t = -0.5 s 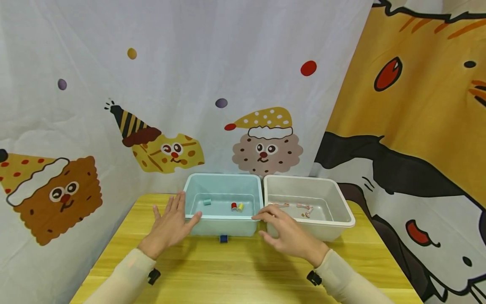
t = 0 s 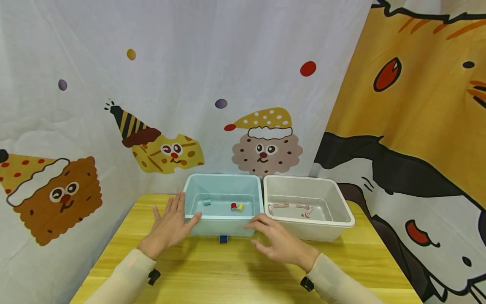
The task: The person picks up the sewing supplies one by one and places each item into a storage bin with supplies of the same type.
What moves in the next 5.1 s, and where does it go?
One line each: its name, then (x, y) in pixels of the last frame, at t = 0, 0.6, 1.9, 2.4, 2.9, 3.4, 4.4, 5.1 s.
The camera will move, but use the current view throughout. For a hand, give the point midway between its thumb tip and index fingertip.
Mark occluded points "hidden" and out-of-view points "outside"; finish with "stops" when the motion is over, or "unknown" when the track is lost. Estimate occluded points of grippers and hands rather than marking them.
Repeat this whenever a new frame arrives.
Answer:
dark blue thread spool: (223, 239) (223, 239) hidden (223, 243) (230, 247) stops
right hand: (248, 236) (238, 244) (223, 249) (222, 250) (227, 250) stops

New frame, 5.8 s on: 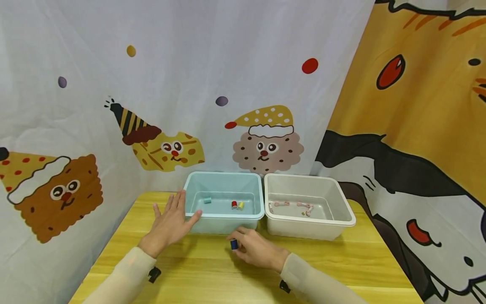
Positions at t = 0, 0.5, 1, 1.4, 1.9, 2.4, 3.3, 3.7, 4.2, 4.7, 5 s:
dark blue thread spool: (234, 244) (235, 242) (235, 239) (234, 236) (235, 232) (235, 223) (234, 206) (234, 199) (233, 193) (232, 187) (231, 185)
right hand: (231, 247) (233, 246) (233, 244) (232, 241) (232, 236) (231, 227) (231, 210) (230, 203) (230, 195) (228, 190) (228, 188)

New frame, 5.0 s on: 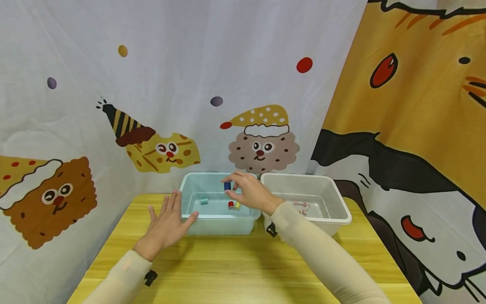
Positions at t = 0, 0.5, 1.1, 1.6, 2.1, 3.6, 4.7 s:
dark blue thread spool: (227, 186) (224, 183) (222, 179) (221, 178) (224, 201) stops

